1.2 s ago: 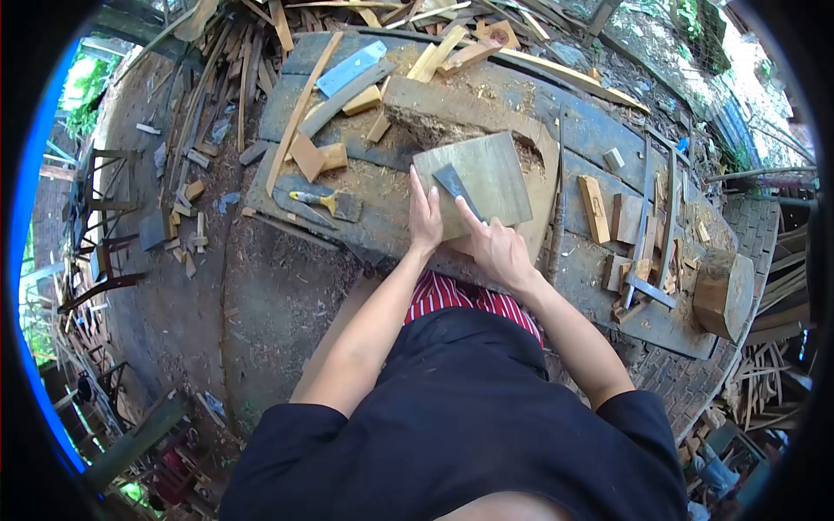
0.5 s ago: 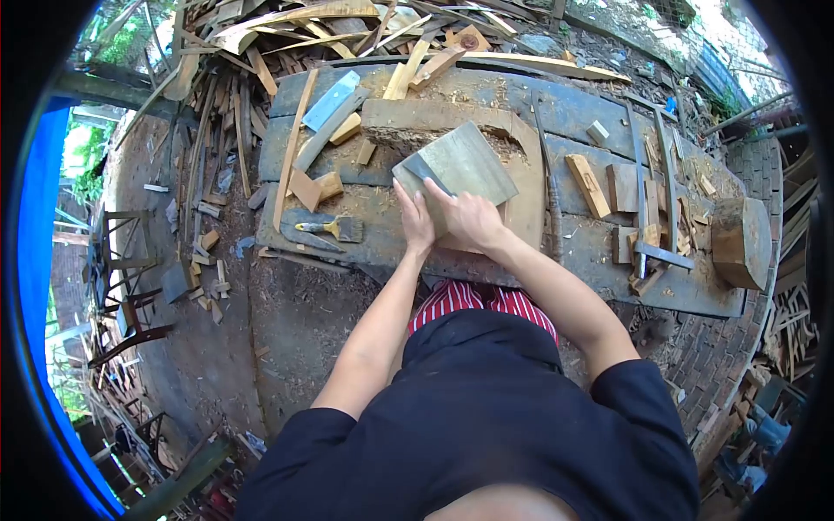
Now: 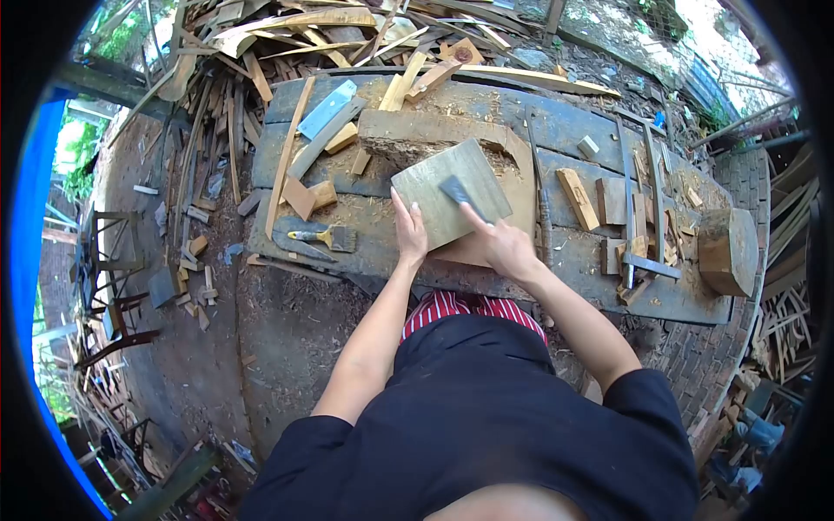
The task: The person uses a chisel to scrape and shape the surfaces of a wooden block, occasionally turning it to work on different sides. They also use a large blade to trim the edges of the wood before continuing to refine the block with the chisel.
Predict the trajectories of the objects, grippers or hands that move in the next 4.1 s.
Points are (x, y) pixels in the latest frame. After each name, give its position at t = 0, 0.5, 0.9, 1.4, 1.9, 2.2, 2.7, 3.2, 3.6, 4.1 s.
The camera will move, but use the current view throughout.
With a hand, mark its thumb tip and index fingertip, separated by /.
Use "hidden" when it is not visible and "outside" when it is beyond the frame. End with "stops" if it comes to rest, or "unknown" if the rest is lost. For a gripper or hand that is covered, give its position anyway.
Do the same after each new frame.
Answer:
square wooden block: (451, 193) (455, 189) (457, 195) (463, 186) (469, 225) (454, 221) (455, 222) (487, 170) (444, 185) (462, 179)
flat metal chisel scraper: (464, 201) (526, 215) (535, 216) (547, 203) (538, 209) (536, 210) (531, 209) (545, 208) (545, 180) (479, 156)
left hand: (415, 201)/(392, 186) (479, 196)/(453, 161) (439, 199)/(420, 166) (440, 169)/(423, 157) (475, 273)/(494, 257) (452, 263)/(472, 239) (448, 262)/(469, 236) (465, 218)/(468, 180) (427, 216)/(406, 193) (474, 211)/(434, 182)
right hand: (488, 234)/(468, 201) (531, 247)/(531, 219) (539, 245)/(540, 219) (549, 233)/(550, 206) (545, 239)/(543, 214) (544, 240)/(541, 215) (540, 238)/(536, 213) (548, 237)/(549, 210) (546, 212)/(554, 182) (502, 194)/(491, 156)

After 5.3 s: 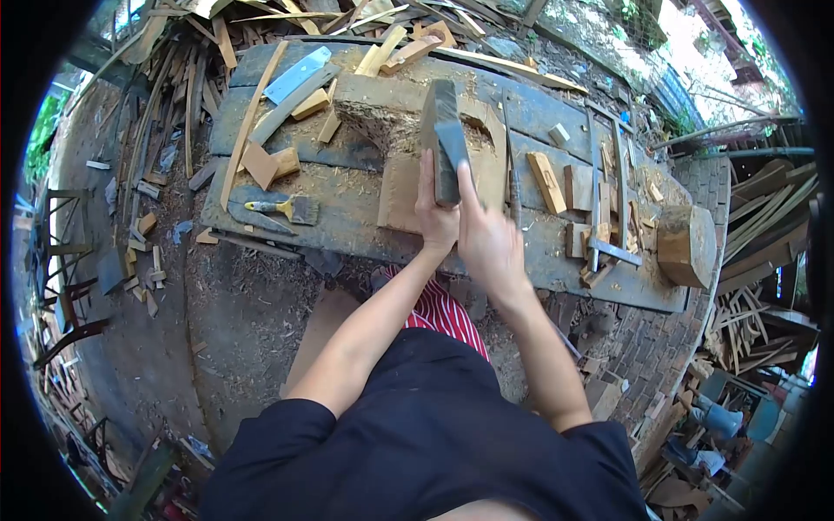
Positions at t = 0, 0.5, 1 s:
flat metal chisel scraper: (457, 154) (453, 114) (454, 127)
right hand: (467, 209)/(468, 163) (465, 159)/(463, 122) (467, 174)/(464, 138)

